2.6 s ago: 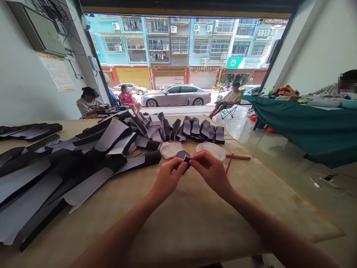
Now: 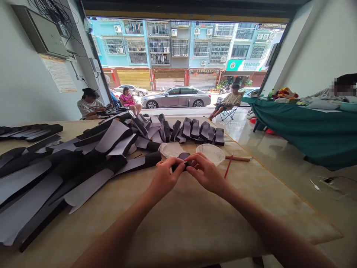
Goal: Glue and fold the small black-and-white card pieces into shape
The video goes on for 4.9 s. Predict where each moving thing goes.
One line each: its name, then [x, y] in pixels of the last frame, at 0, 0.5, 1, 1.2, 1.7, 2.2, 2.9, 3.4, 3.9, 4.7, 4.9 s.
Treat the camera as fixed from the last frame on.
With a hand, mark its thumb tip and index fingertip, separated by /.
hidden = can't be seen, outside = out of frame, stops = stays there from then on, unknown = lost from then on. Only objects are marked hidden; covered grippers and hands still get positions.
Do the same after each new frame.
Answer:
black-and-white card piece: [183, 161] [185, 158] [187, 163] [189, 166] [190, 169] [190, 169] [186, 163] [185, 163] [182, 161] [189, 166] [188, 166]
red-handled glue brush: [228, 167] [228, 167] [228, 167] [228, 167] [228, 167] [228, 167] [225, 177] [218, 175] [204, 171] stops
left hand: [184, 164]/[185, 165] [188, 170]/[180, 149] [184, 172]/[190, 155] [185, 173]/[192, 156] [186, 175]/[195, 160] [187, 175]/[192, 160] [184, 171]/[188, 158] [184, 171]/[186, 154] [185, 167]/[181, 154] [190, 174]/[189, 159] [189, 175]/[188, 161]
right hand: [188, 167]/[185, 163] [191, 162]/[193, 168] [193, 160]/[191, 158] [192, 161]/[191, 159] [192, 161]/[193, 163] [194, 159]/[195, 164] [223, 152]/[225, 154] [231, 133]/[233, 133] [193, 175]/[189, 178] [197, 176]/[199, 187] [195, 173]/[194, 180]

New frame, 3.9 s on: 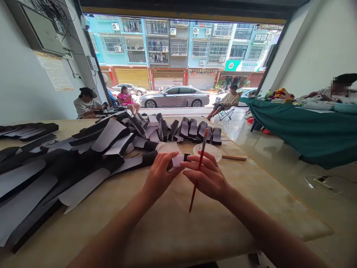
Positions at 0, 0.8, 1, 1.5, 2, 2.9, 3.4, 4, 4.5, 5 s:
black-and-white card piece: [178, 160] [185, 166] [184, 165] [185, 163] [188, 164] [188, 160] [185, 158] stops
red-handled glue brush: [199, 170] [202, 171] [200, 171] [210, 164] [212, 160] [242, 162] [232, 135] [230, 134] [242, 136] [246, 139]
left hand: [181, 167]/[178, 153] [186, 174]/[185, 159] [186, 174]/[185, 161] [183, 172]/[184, 161] [183, 173]/[183, 156] [190, 172]/[187, 175] [188, 169]/[184, 173] stops
right hand: [189, 175]/[185, 178] [193, 176]/[195, 187] [191, 172]/[190, 180] [200, 169]/[196, 176] [193, 166]/[202, 162] [233, 143]/[221, 132] [213, 142]/[212, 147] [212, 142]/[212, 147] [219, 139]/[219, 142] [221, 138]/[221, 140]

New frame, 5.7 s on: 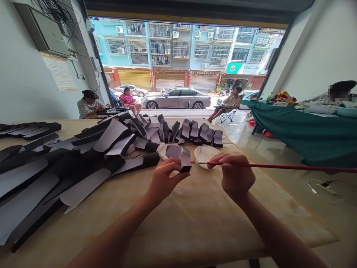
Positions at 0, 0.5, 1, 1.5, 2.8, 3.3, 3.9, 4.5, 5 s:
black-and-white card piece: [181, 158] [183, 159] [182, 159] [183, 159] [182, 158] [183, 159] [181, 155] [188, 164] [187, 163]
red-handled glue brush: [262, 166] [261, 166] [261, 166] [259, 168] [266, 164] [264, 165] [240, 163] [226, 160] [226, 160]
left hand: [190, 175]/[184, 175] [191, 176]/[184, 178] [190, 175]/[184, 178] [191, 176]/[184, 179] [190, 175]/[183, 178] [191, 176]/[184, 178] [188, 169]/[179, 173] [196, 178]/[190, 179] [196, 175]/[192, 176]
right hand: [222, 163]/[221, 164] [214, 165]/[213, 165] [214, 166]/[213, 165] [212, 167]/[211, 165] [226, 163]/[224, 163] [217, 164]/[215, 164] [237, 147]/[231, 146] [198, 162]/[192, 157] [194, 164]/[191, 158]

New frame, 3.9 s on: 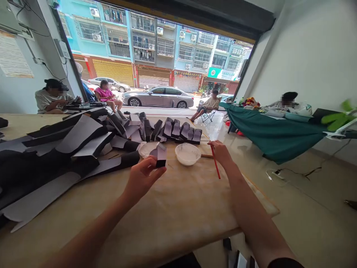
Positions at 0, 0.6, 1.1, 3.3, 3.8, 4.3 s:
black-and-white card piece: [160, 155] [166, 163] [165, 162] [199, 175] [196, 190] [195, 191]
red-handled glue brush: [215, 160] [203, 158] stops
left hand: [165, 168]/[157, 173] [173, 176]/[168, 178] [173, 173]/[170, 175] unknown
right hand: [213, 146]/[208, 145] [175, 161]/[170, 156] [172, 163]/[169, 157] [208, 186]/[220, 172] [204, 202]/[216, 184] [202, 200]/[213, 182]

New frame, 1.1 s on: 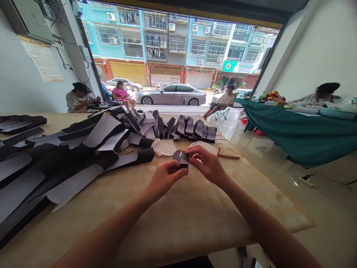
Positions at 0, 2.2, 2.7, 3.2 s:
black-and-white card piece: [181, 159] [217, 173] [214, 189] [212, 190]
right hand: [188, 160]/[185, 154] [228, 186]/[242, 172] [223, 202]/[237, 184] [221, 200]/[233, 182]

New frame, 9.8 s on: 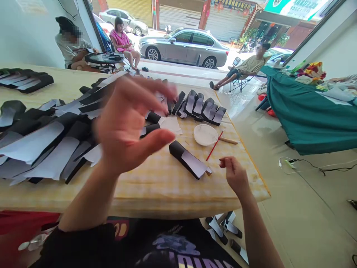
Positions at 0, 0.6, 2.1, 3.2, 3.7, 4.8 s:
black-and-white card piece: [189, 160] [192, 159] [201, 92] [175, 118] [176, 114] [177, 112]
red-handled glue brush: [215, 145] [215, 145] [211, 145] [230, 135] [233, 141] [234, 113]
left hand: [175, 130]/[179, 130] [195, 179]/[194, 175] [195, 117]/[196, 107] [181, 123]/[181, 122] [182, 126]/[183, 108] [182, 128]/[189, 112]
right hand: [225, 160]/[220, 161] [208, 165]/[202, 167] [214, 136]/[215, 138] [214, 134]/[213, 136] [217, 135]/[215, 136] [212, 117]/[213, 121]

